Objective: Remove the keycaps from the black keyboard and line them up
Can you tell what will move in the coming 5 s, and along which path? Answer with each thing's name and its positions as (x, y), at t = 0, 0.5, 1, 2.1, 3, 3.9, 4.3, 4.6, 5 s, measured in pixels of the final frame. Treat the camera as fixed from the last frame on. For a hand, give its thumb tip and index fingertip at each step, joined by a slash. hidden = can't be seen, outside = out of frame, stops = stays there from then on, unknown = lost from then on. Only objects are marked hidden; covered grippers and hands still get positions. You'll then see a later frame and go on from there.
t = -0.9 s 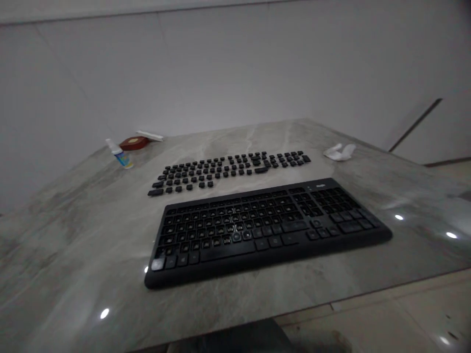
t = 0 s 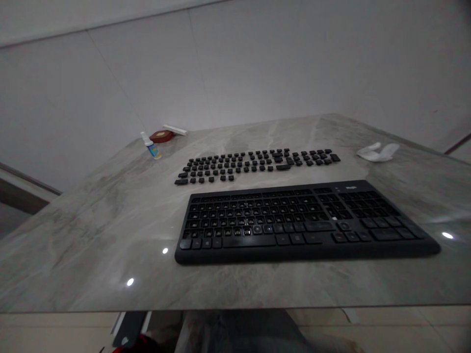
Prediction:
black keycap puller with wire loops: hidden hidden hidden (286, 244) (286, 248) (262, 237) (266, 224) (268, 220) (265, 224)

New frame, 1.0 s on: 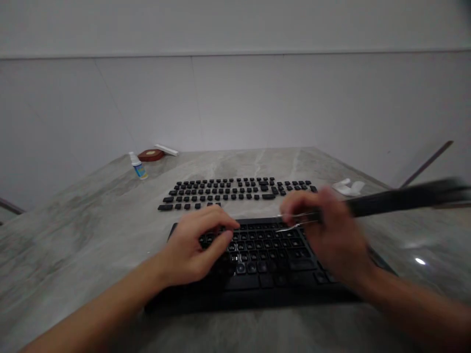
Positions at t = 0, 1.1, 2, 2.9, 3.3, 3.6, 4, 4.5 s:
black keycap puller with wire loops: hidden (271, 291) (270, 294) (246, 280) (251, 263) (253, 259) (250, 264) (249, 262)
left hand: (227, 236)/(234, 229) (231, 263)/(232, 274) (230, 268)/(233, 274) (234, 262)/(240, 270) (228, 264)/(235, 269) (238, 279)/(243, 279) (234, 269)/(241, 273) (230, 260)/(234, 270)

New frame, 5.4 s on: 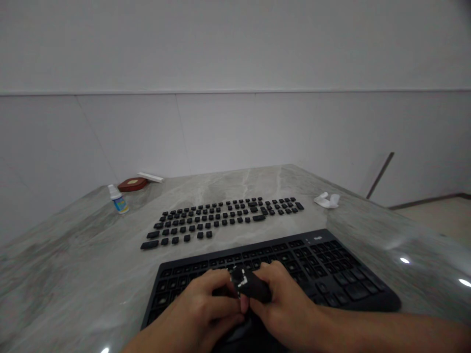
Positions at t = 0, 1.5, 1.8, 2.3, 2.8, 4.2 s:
black keycap puller with wire loops: (252, 285) (293, 284) (290, 258) (287, 256) (292, 258) (292, 256)
black keycap: hidden hidden (220, 248) (222, 230) (221, 232) (218, 232)
left hand: (241, 316)/(248, 323) (231, 300)/(247, 291) (217, 249)/(219, 249) (220, 236)/(222, 236) (217, 236)/(226, 222) (216, 235)/(226, 224)
right hand: (252, 301)/(244, 316) (265, 274)/(258, 294) (269, 259)/(262, 274) stops

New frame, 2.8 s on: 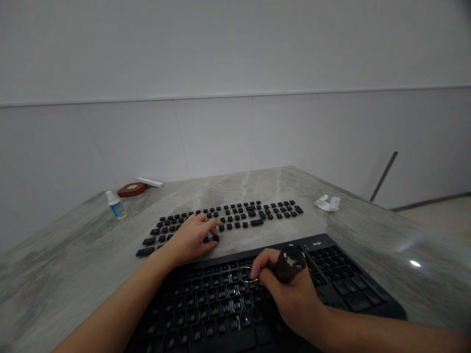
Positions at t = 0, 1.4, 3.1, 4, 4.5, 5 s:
black keycap puller with wire loops: (287, 266) (286, 264) hidden (254, 302) (255, 294) (252, 297)
right hand: (263, 269)/(254, 284) (261, 267)/(253, 283) outside/(257, 331) (262, 312)/(261, 307) (256, 305)/(255, 306) (260, 310)/(259, 308)

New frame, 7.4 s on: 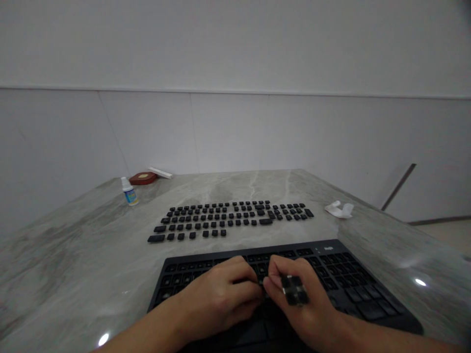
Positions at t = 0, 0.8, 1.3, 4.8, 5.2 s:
black keycap puller with wire loops: (293, 290) (301, 254) (297, 255) (319, 238) (250, 346)
left hand: (254, 298)/(261, 302) (233, 235)/(235, 237) (232, 236)/(233, 232) (215, 264)/(228, 266) (232, 300)/(231, 312)
right hand: (271, 280)/(280, 298) (276, 252)/(295, 268) (274, 253)/(290, 267) (258, 250)/(271, 270) (232, 309)/(236, 305)

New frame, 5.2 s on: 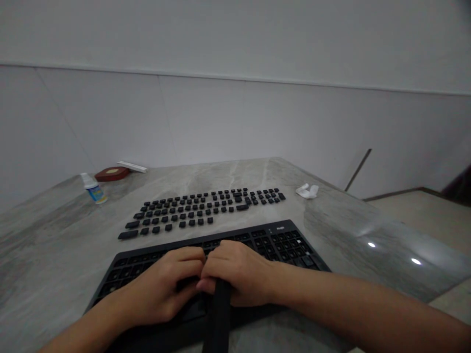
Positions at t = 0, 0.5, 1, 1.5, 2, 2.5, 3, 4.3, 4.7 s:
black keycap puller with wire loops: (219, 316) (241, 321) (213, 300) (213, 298) (218, 312) (224, 313) (236, 279) (224, 227) (227, 218)
left hand: (204, 280)/(203, 291) (200, 288)/(201, 299) (203, 278)/(210, 286) (204, 277)/(207, 286) (207, 297)/(220, 296) (209, 295)/(224, 295) (208, 284)/(216, 285) (185, 246)/(192, 231) (183, 242)/(188, 230)
right hand: (203, 288)/(209, 284) (223, 298)/(229, 296) (229, 295)/(236, 296) (231, 292)/(238, 295) (229, 301)/(236, 303) (232, 301)/(237, 304) (223, 267)/(239, 282) (229, 224)/(221, 222) (232, 221)/(223, 217)

